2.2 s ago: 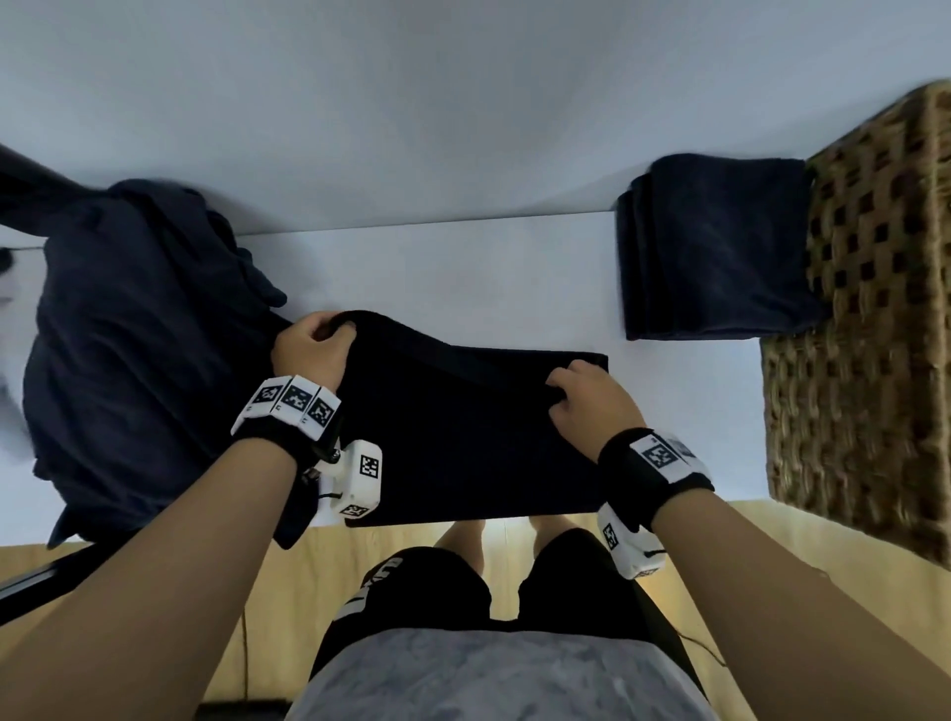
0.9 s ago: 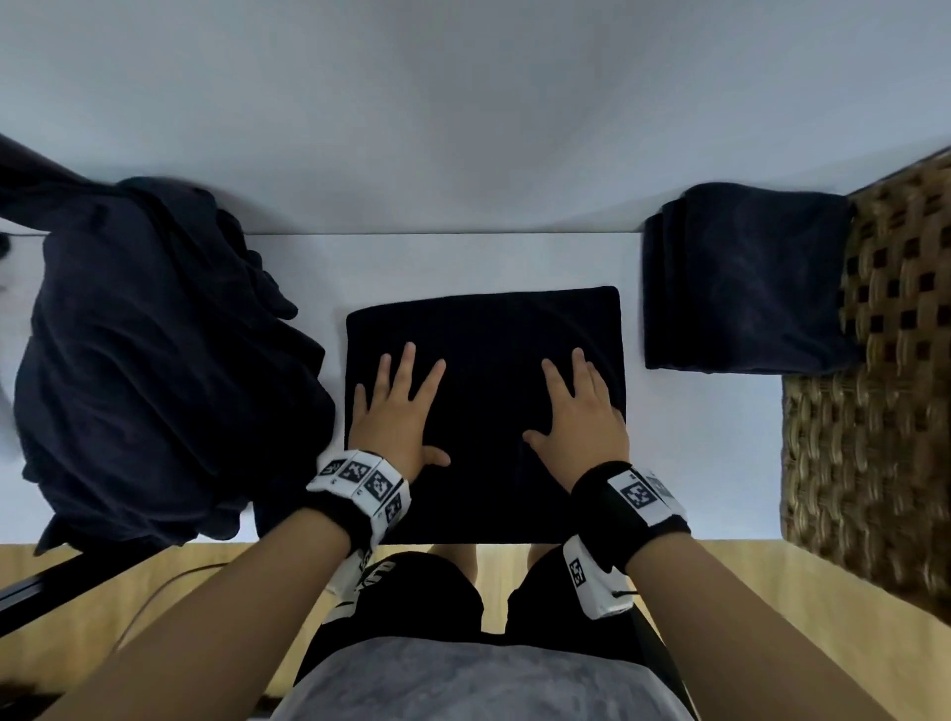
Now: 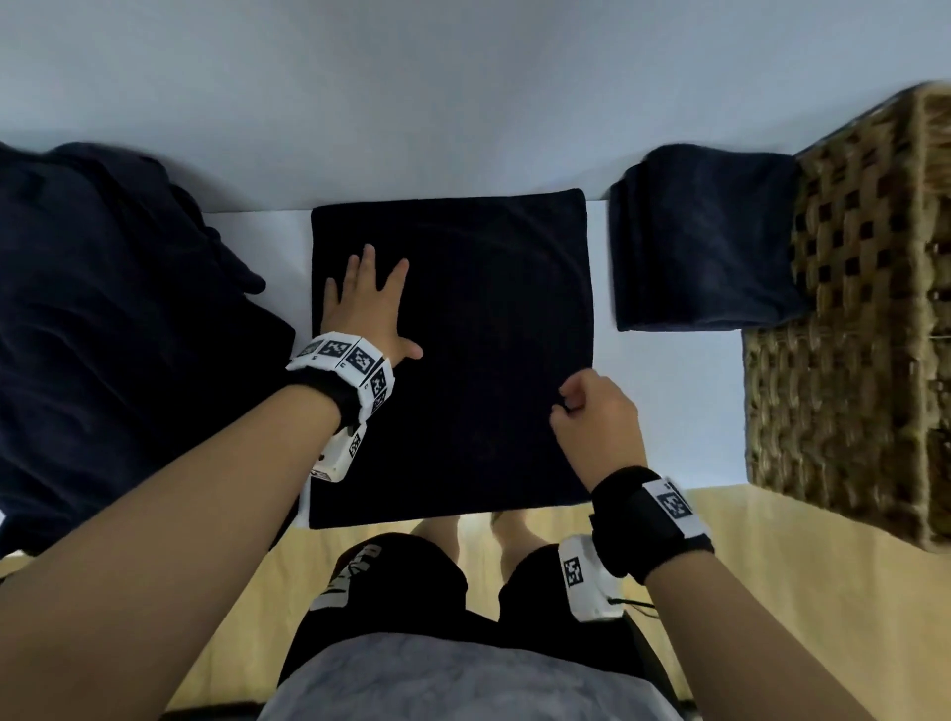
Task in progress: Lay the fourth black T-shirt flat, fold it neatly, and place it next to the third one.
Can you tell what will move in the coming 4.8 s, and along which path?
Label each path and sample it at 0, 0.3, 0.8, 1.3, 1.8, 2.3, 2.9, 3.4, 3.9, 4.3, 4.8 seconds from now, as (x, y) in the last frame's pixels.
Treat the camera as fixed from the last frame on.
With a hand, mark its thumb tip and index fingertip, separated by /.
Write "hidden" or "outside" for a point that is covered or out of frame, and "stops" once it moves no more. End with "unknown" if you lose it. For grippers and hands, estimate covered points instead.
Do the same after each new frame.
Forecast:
black cloth with REFORM logo: (453, 360) (453, 355) (462, 371) (458, 381) (466, 407) (475, 417) (464, 374) (462, 372) (473, 431) (478, 401) (472, 333)
left hand: (416, 353)/(399, 261) (415, 347)/(383, 339) (344, 509)/(338, 513) (342, 518)/(333, 533) (343, 530)/(329, 545) (275, 383)/(287, 365) (328, 408)/(319, 351) (343, 520)/(324, 513) (325, 547)/(311, 544) (321, 525)/(314, 478) (297, 277)/(296, 290)
right hand: (559, 409)/(559, 396) (576, 494)/(595, 494) (570, 482)/(593, 491) (578, 503)/(592, 504) (588, 507)/(598, 501) (640, 357)/(625, 351) (592, 410)/(596, 398) (570, 517)/(584, 493) (595, 515)/(614, 510) (657, 458)/(654, 427) (623, 241)/(615, 246)

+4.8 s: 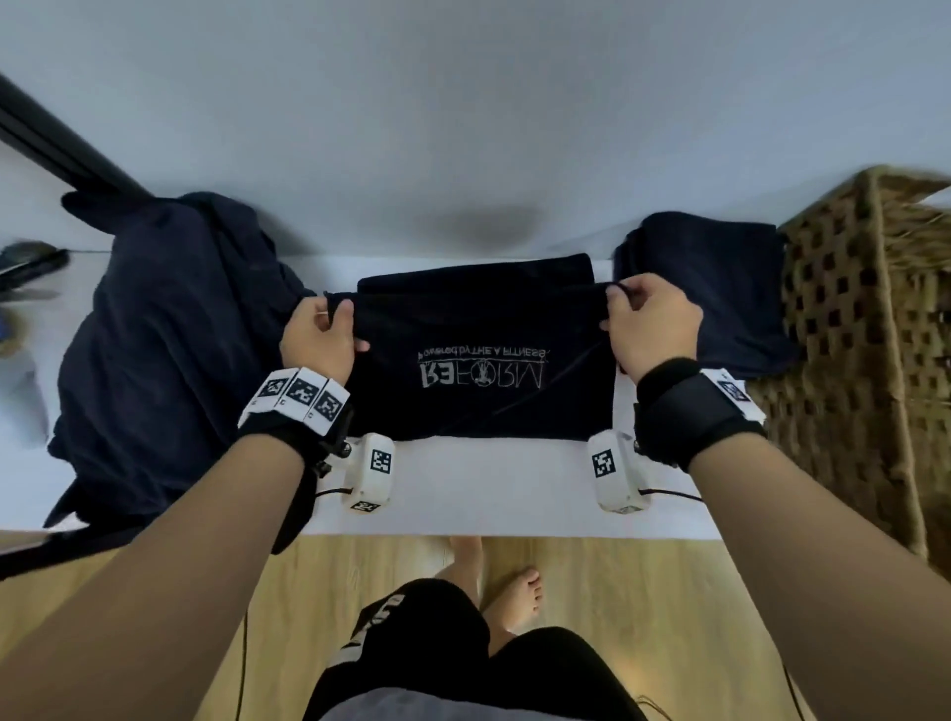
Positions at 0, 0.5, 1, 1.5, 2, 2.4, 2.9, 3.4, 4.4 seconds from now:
black cloth with REFORM logo: (483, 357) (476, 350) (485, 344) (513, 416) (520, 563) (497, 411) (477, 244) (459, 416) (466, 398)
left hand: (342, 301)/(340, 312) (375, 285)/(372, 287) (365, 292)/(364, 299) (164, 303)/(166, 322) outside (188, 275)/(146, 260) (129, 132)/(157, 122) (276, 445)/(299, 453) (391, 366)/(406, 314)
right hand: (616, 283)/(611, 289) (575, 263)/(575, 266) (607, 272)/(604, 271) (807, 343)/(802, 322) outside (818, 272)/(825, 268) (814, 141)/(827, 117) (628, 473)/(622, 470) (512, 377)/(509, 334)

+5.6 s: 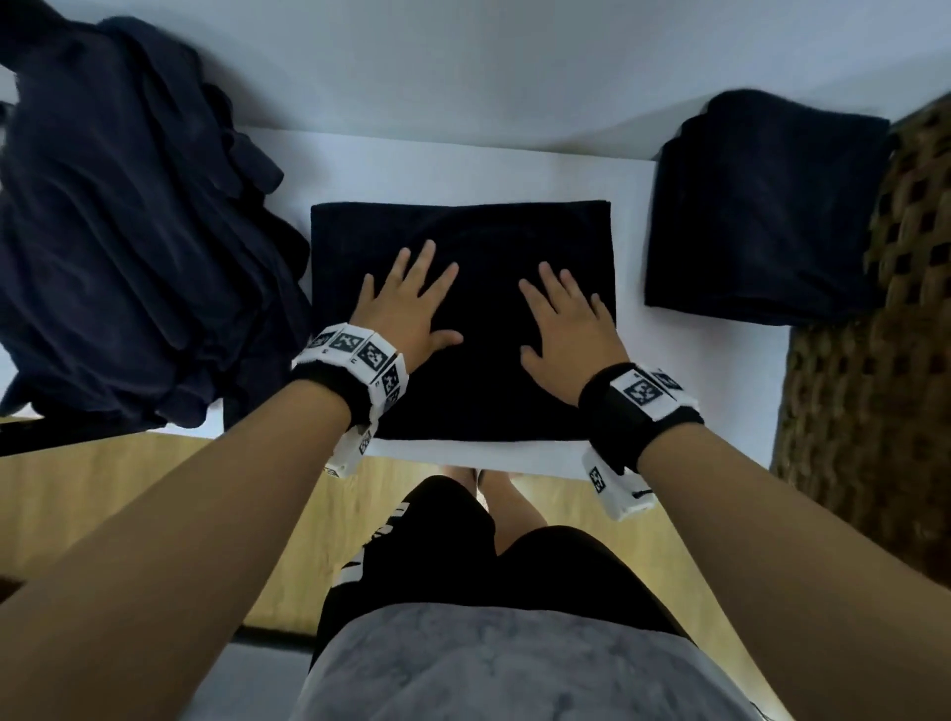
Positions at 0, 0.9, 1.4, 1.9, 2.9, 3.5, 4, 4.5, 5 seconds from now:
black cloth with REFORM logo: (467, 320) (465, 337) (475, 309) (477, 296) (444, 343) (459, 349) (477, 352) (805, 189) (823, 190)
left hand: (457, 334)/(451, 265) (399, 378)/(381, 373) (358, 282)/(354, 269) (370, 303)/(325, 294) (459, 363)/(465, 341) (420, 335)/(386, 338) (445, 335)/(427, 333) (739, 162)/(685, 155) (767, 216)/(757, 129)
right hand: (526, 344)/(528, 277) (526, 387)/(550, 377) (581, 273)/(598, 273) (563, 321)/(574, 257) (455, 314)/(463, 332) (497, 324)/(532, 312) (497, 345)/(515, 337) (874, 187)/outside (809, 239)/(843, 175)

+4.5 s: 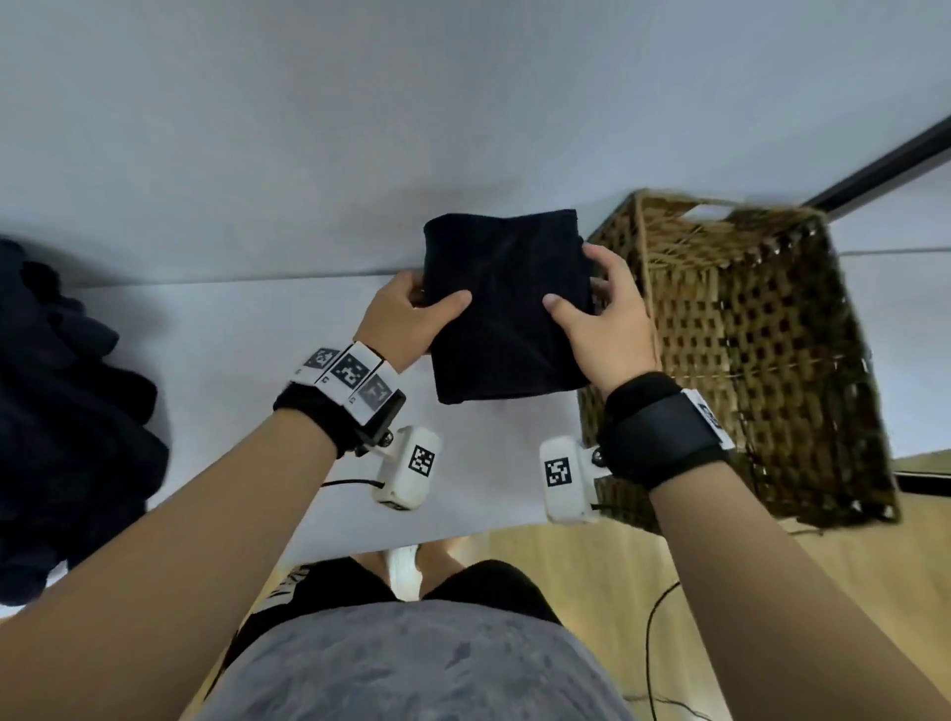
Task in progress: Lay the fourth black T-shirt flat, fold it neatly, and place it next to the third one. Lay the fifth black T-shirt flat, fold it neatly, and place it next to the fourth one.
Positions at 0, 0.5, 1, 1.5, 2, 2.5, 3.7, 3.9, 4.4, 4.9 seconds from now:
black cloth with REFORM logo: (508, 305) (539, 293) stops
black cloth with REFORM logo: (59, 416) (59, 416) (59, 416) outside outside outside outside (316, 624) (311, 490) (339, 449)
left hand: (468, 292)/(445, 284) (517, 311)/(498, 255) (340, 323)/(318, 272) outside outside unknown
right hand: (549, 297)/(580, 249) (548, 322)/(559, 276) (431, 314)/(436, 267) (123, 440)/(124, 413) outside unknown

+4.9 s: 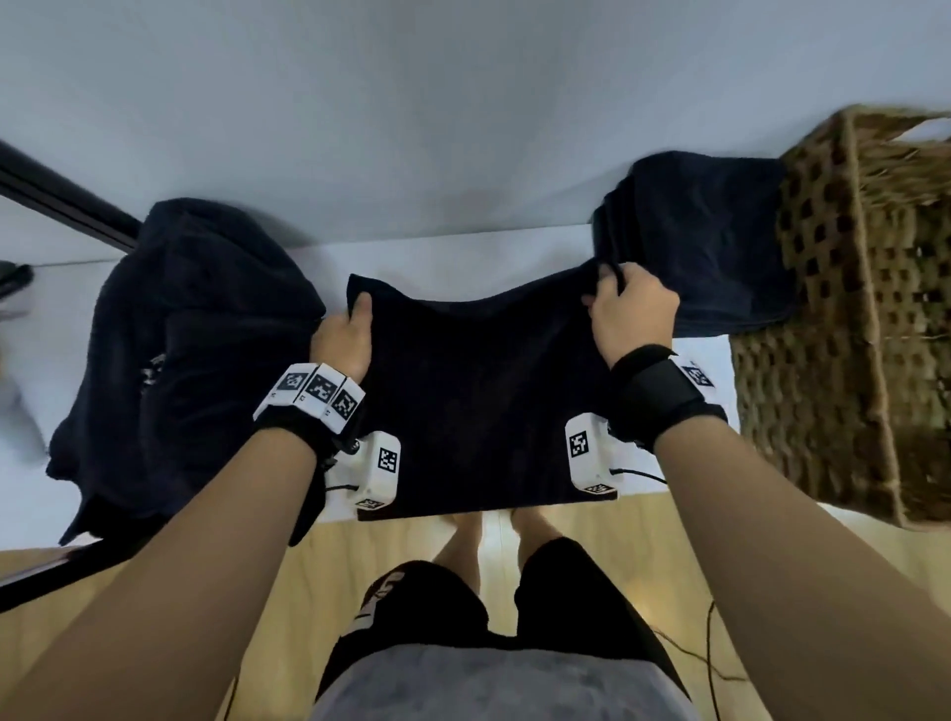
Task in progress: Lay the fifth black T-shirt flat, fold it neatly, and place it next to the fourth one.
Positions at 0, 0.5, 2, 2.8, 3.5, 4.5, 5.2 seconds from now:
black cloth with REFORM logo: (478, 404) (475, 382) (472, 361) (484, 388) (500, 442) (478, 367) (483, 392)
left hand: (362, 294)/(370, 330) (366, 301)/(362, 330) (437, 392)/(421, 306) (365, 485)/(366, 488) (378, 529)/(375, 538) (360, 373)/(355, 339) (380, 515)/(360, 506)
right hand: (608, 266)/(598, 289) (555, 324)/(574, 264) (533, 387)/(543, 327) (588, 501)/(598, 522) (626, 492)/(627, 507) (574, 339)/(580, 304) (622, 506)/(638, 493)

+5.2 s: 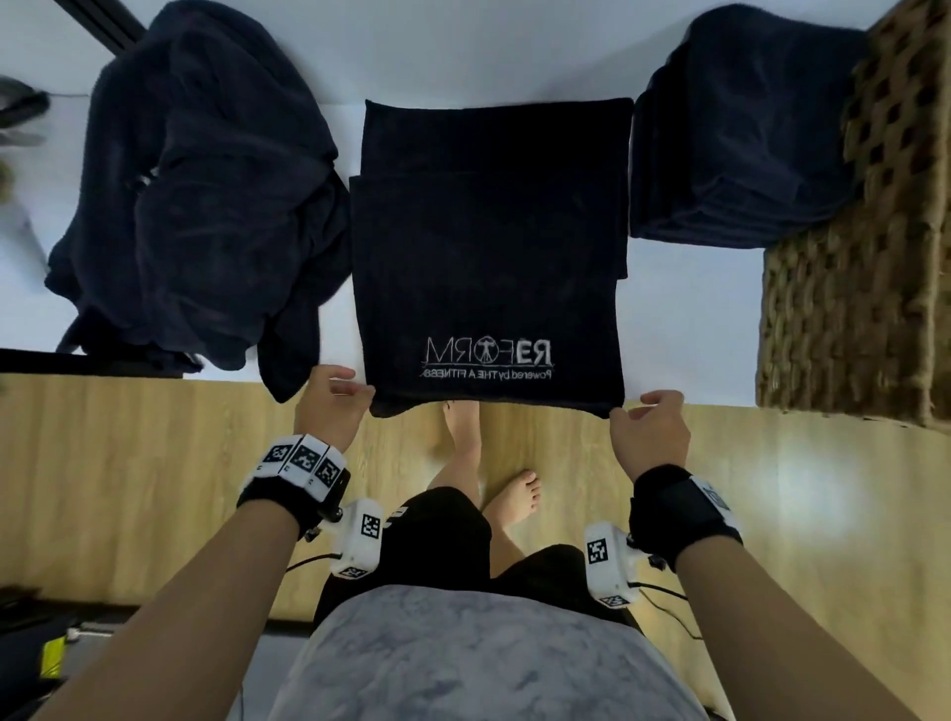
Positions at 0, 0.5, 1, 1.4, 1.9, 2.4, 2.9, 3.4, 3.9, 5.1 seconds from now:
black cloth with REFORM logo: (490, 256) (490, 260) (492, 286) (492, 232) (494, 175) (489, 187) (488, 188) (483, 179) (497, 155) (514, 274)
left hand: (370, 386)/(352, 375) (388, 404)/(359, 397) (370, 403)/(345, 391) (334, 353)/(333, 306) (351, 92)/(354, 101) (387, 99)/(380, 104) (394, 93)/(385, 93) (367, 106)/(370, 123) (307, 76)/(295, 63) (185, 126)/(161, 96)
right hand: (620, 411)/(639, 401) (597, 420)/(612, 402) (627, 413)/(633, 391) (666, 344)/(646, 306) (643, 106)/(640, 126) (623, 103)/(624, 102) (609, 114)/(593, 108) (606, 102)/(608, 104) (703, 109)/(704, 120) (907, 107)/(880, 88)

